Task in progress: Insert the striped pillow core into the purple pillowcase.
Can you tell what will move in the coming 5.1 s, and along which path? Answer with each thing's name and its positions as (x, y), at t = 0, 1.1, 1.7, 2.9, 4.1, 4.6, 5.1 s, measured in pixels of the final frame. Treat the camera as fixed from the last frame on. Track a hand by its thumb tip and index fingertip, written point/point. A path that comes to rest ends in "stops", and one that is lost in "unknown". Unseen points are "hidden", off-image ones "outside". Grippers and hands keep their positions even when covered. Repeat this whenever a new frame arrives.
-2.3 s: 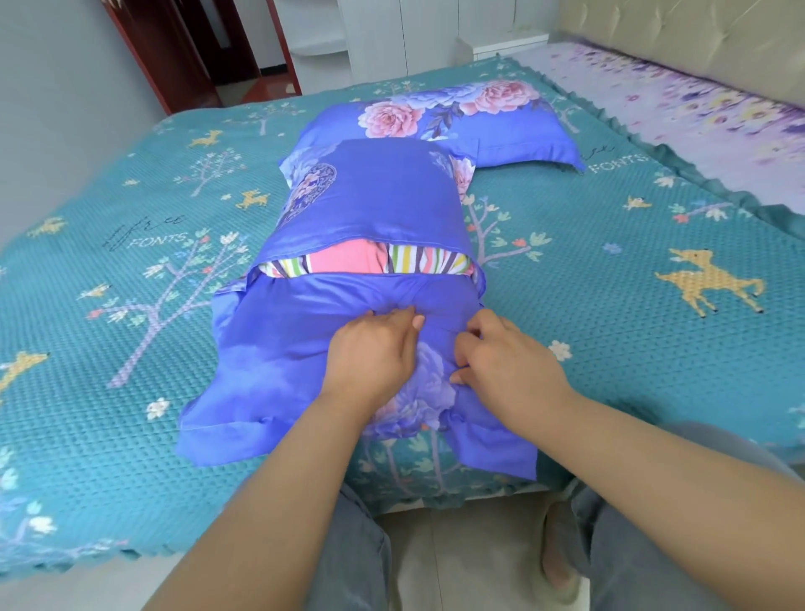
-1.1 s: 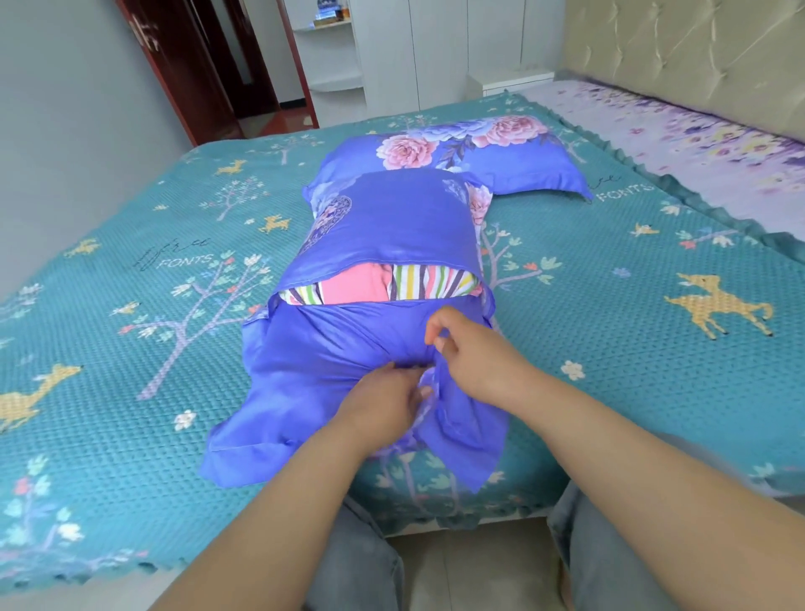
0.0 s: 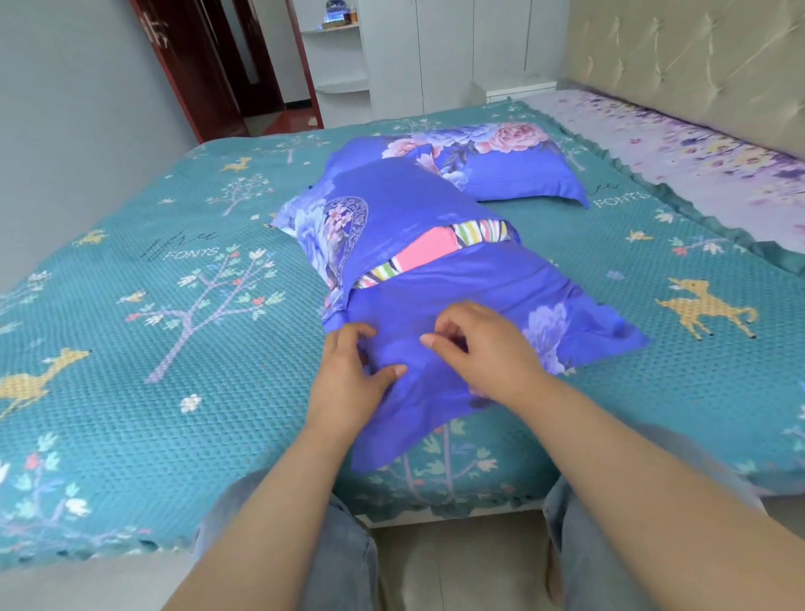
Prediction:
purple floral pillowcase: (434, 277) (430, 280) (426, 281) (429, 287) (412, 287) (426, 313) (420, 295)
striped pillow core: (430, 247) (425, 248) (417, 253) (420, 254) (411, 248) (412, 262) (416, 250)
left hand: (405, 366)/(376, 332) (411, 337)/(399, 332) (374, 340)/(377, 341) (422, 381)/(396, 364) (420, 372)/(397, 403) (398, 304)/(387, 283) (403, 278)/(388, 265)
right hand: (429, 333)/(443, 326) (434, 323)/(431, 342) (414, 338)/(416, 335) (415, 328)/(414, 339) (423, 246)/(435, 242) (417, 297)/(424, 262) (445, 261)/(444, 255)

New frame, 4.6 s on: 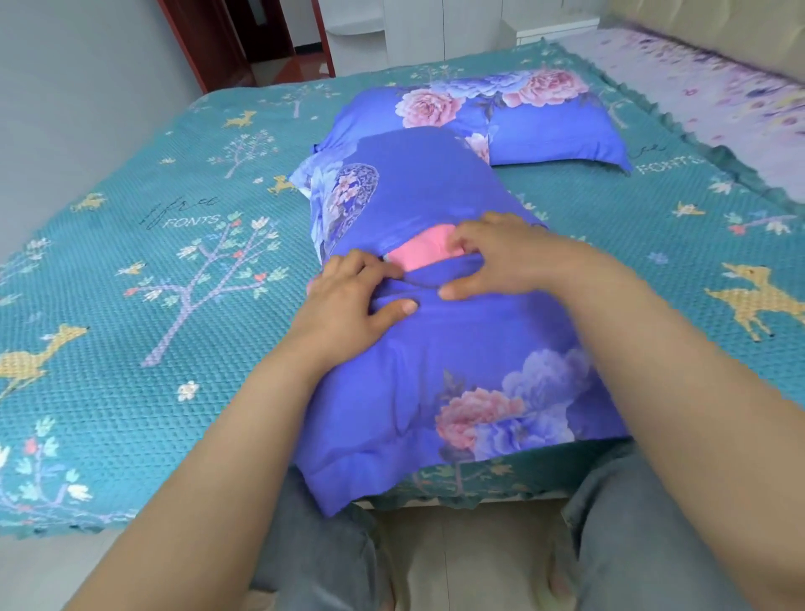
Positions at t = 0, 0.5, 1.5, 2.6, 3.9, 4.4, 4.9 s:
purple floral pillowcase: (440, 309) (434, 284) (432, 247) (415, 254) (424, 255) (456, 267) (474, 280)
striped pillow core: (425, 248) (431, 232) (452, 206) (502, 226) (418, 212) (464, 219) hidden
left hand: (408, 301)/(395, 271) (414, 265)/(398, 248) (350, 232)/(343, 220) (354, 219)/(345, 211) (400, 222)/(392, 222) (448, 214)/(448, 212) (465, 220)/(466, 212)
right hand: (430, 291)/(439, 247) (464, 246)/(463, 238) (501, 208)/(520, 208) (454, 252)/(464, 245) (438, 214)/(463, 228) (516, 247)/(506, 247) (513, 257)/(545, 241)

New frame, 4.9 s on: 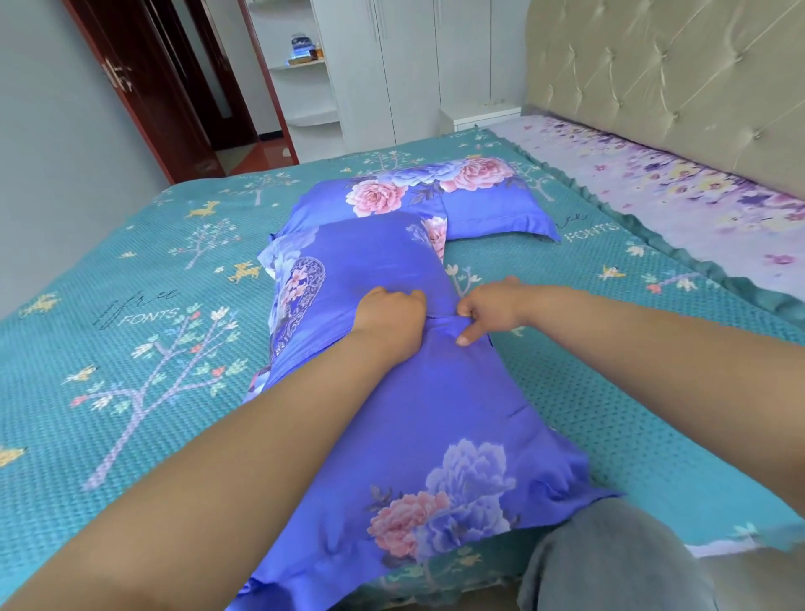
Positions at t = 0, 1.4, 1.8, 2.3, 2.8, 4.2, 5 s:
purple floral pillowcase: (421, 365) (416, 356) (404, 346) (381, 342) (367, 354) (368, 358) (329, 340)
left hand: (407, 311)/(408, 303) (388, 327)/(397, 309) (358, 333)/(363, 330) (344, 321)/(320, 302) (268, 362)/(277, 352) (280, 334)/(305, 343) (401, 438)/(384, 460)
right hand: (456, 340)/(481, 323) (455, 301)/(466, 293) (453, 295)/(448, 289) (420, 285)/(419, 278) (457, 310)/(447, 297) (409, 306)/(431, 317) (399, 368)/(414, 370)

